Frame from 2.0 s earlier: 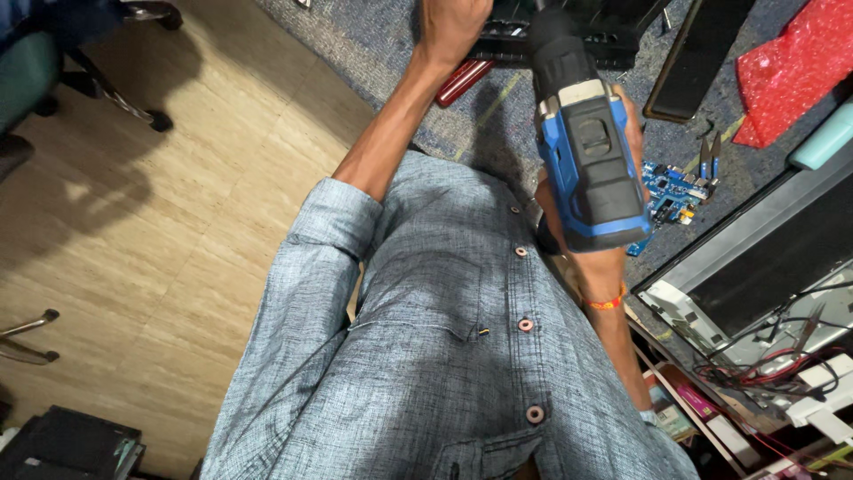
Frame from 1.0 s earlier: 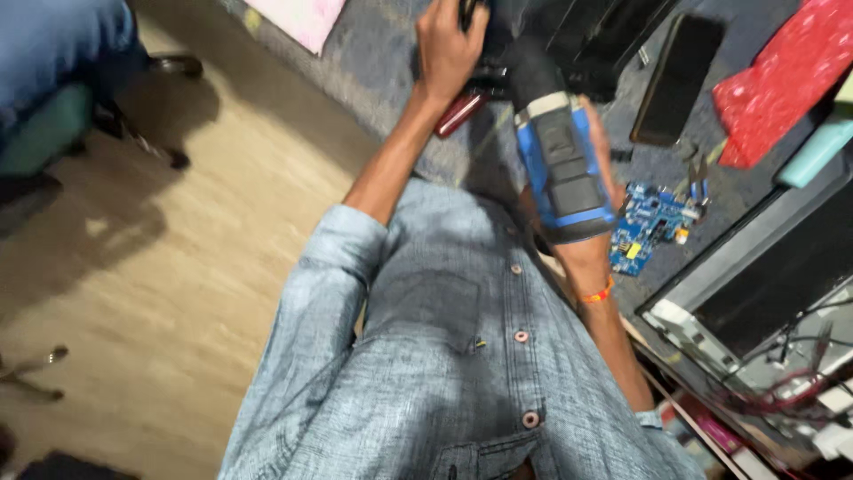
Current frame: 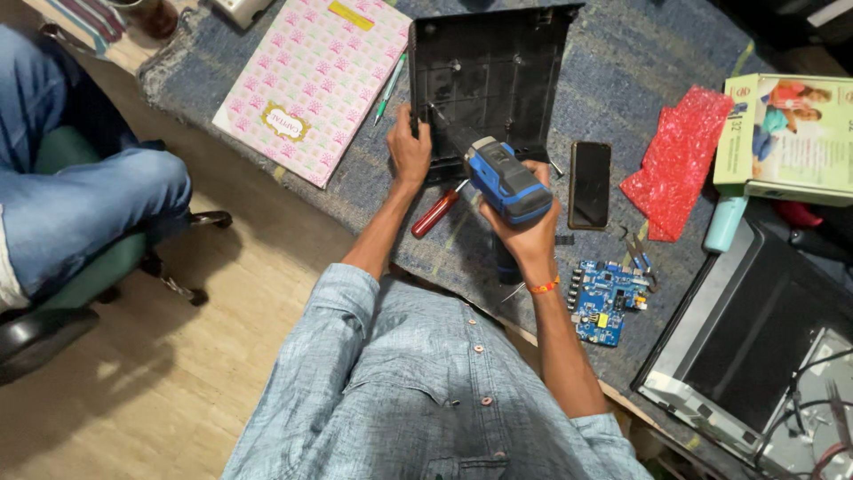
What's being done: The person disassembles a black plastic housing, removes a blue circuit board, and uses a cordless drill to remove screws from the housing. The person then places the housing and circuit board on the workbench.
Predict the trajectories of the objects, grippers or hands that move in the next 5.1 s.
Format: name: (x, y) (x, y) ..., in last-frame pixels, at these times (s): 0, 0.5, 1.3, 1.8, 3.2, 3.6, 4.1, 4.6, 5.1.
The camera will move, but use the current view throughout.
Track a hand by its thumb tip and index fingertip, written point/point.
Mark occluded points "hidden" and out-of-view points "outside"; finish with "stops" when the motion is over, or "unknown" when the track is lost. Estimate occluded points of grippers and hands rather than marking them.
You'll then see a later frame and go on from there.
blue and black cordless drill: (504, 180) (478, 148) (482, 151) (481, 154) (480, 165) (478, 157) stops
black plastic housing: (488, 88) (466, 76) (466, 86) (465, 90) (469, 98) stops
long metal screwdriver bit: (437, 117) (434, 112) (429, 104) hidden (426, 105) stops
right hand: (478, 201)/(515, 169) (450, 186)/(470, 122) (456, 186)/(465, 175) (453, 188)/(463, 181) (445, 202)/(483, 150) (445, 193)/(474, 129) (458, 172)/(487, 127) (451, 183)/(473, 127) (448, 182)/(471, 128)

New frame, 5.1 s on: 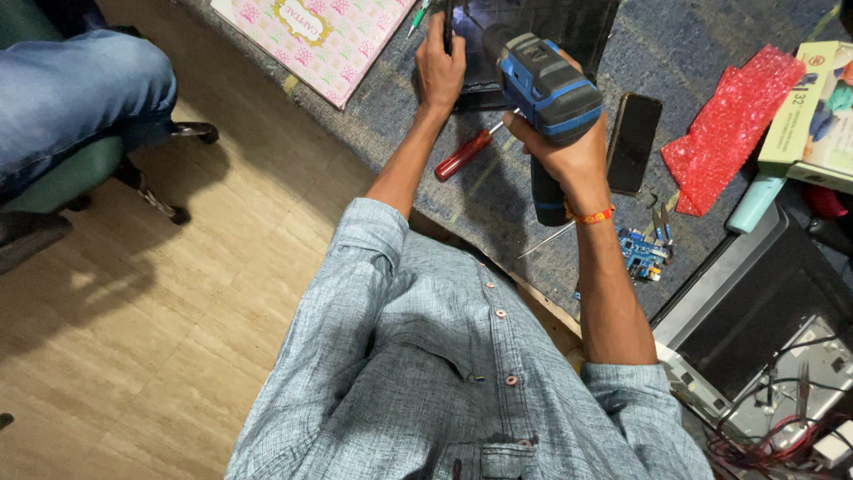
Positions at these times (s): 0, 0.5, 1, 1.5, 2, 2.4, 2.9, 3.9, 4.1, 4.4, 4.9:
blue and black cordless drill: (545, 88) (555, 93) (574, 144) (602, 201) (570, 221) (564, 220) (607, 248) (577, 237) (577, 237) (581, 255) (613, 262)
black plastic housing: (530, 21) (530, 22) (526, 24) (527, 44) (556, 43) stops
long metal screwdriver bit: (473, 20) (478, 23) (486, 69) (475, 121) (464, 118) (455, 116) (467, 139) (481, 122) (485, 126) (522, 137) hidden
left hand: (454, 34)/(445, 12) (455, 31)/(447, 13) (454, 29)/(448, 18) (467, 36)/(450, 3) (463, 121)/(447, 96) (451, 119)/(441, 113) (442, 103)/(453, 109) (451, 96)/(469, 106) (455, 105)/(475, 114) (512, 114)/(529, 131) (569, 166)/(559, 174)
right hand: (504, 121)/(543, 57) (513, 125)/(534, 101) (530, 174)/(573, 123) (559, 214)/(591, 188) (539, 232)/(583, 196) (534, 236)/(575, 196) (575, 268)/(599, 228) (532, 257)/(572, 230) (541, 250)/(568, 232) (555, 264)/(581, 251) (576, 263)/(611, 255)

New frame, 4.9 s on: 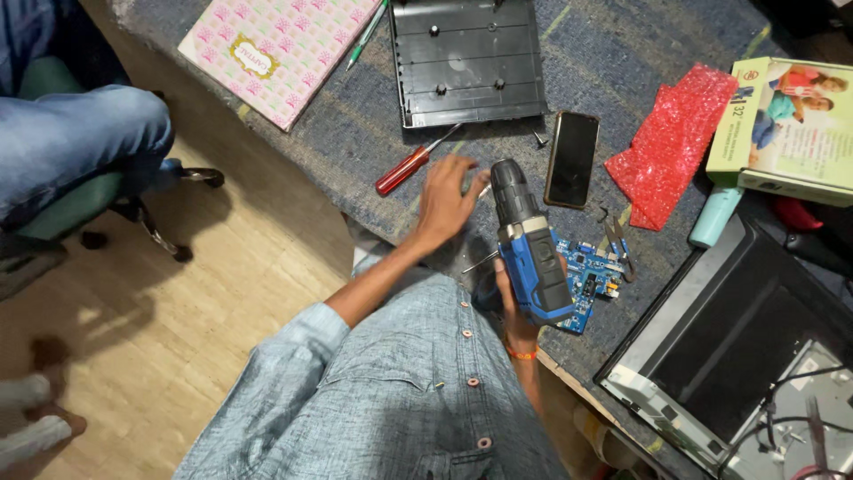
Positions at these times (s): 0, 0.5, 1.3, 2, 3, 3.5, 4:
blue and black cordless drill: (532, 261) (506, 274) (579, 266) (521, 250) (500, 229) (507, 234) (505, 235)
long metal screwdriver bit: hidden hidden (501, 206) (467, 119) (443, 85) (457, 84) (461, 79)
left hand: (485, 170)/(481, 180) (514, 165)/(499, 178) (497, 214)/(486, 197) (459, 105)/(463, 106) (444, 94)/(469, 114) (455, 99)/(479, 122) (470, 105)/(490, 134)
right hand: (496, 264)/(529, 254) (472, 263)/(520, 238) (537, 265)/(598, 250) (486, 254)/(535, 217) (461, 239)/(508, 204) (464, 242)/(507, 226) (456, 247)/(512, 207)

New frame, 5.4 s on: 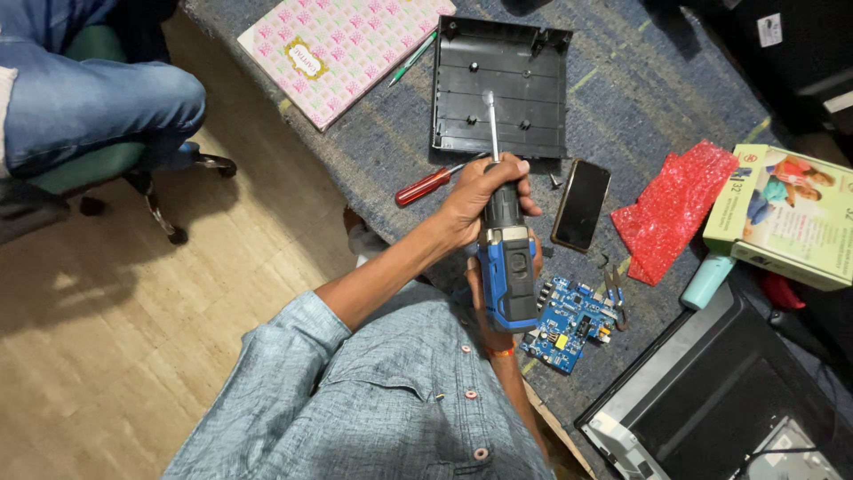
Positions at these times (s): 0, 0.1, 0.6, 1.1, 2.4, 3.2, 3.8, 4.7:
blue and black cordless drill: (509, 271) (509, 261) (569, 231) (531, 244) (560, 276) (517, 291) (517, 300) (523, 303)
long metal screwdriver bit: (493, 125) (492, 117) (521, 78) (502, 111) (536, 160) (495, 184) (462, 180) (466, 194)
left hand: (526, 160)/(522, 169) (514, 159)/(520, 168) (526, 179)/(561, 167) (534, 149)/(530, 155) (478, 162)/(476, 159) (463, 108)/(457, 109) (438, 149)/(448, 147) (452, 162)/(454, 166)
right hand: (471, 259)/(526, 232) (475, 254)/(526, 229) (518, 246)/(510, 229) (505, 230)/(521, 200) (525, 277)/(574, 241) (497, 294)/(540, 261) (492, 302)/(532, 261) (505, 308)/(535, 264)

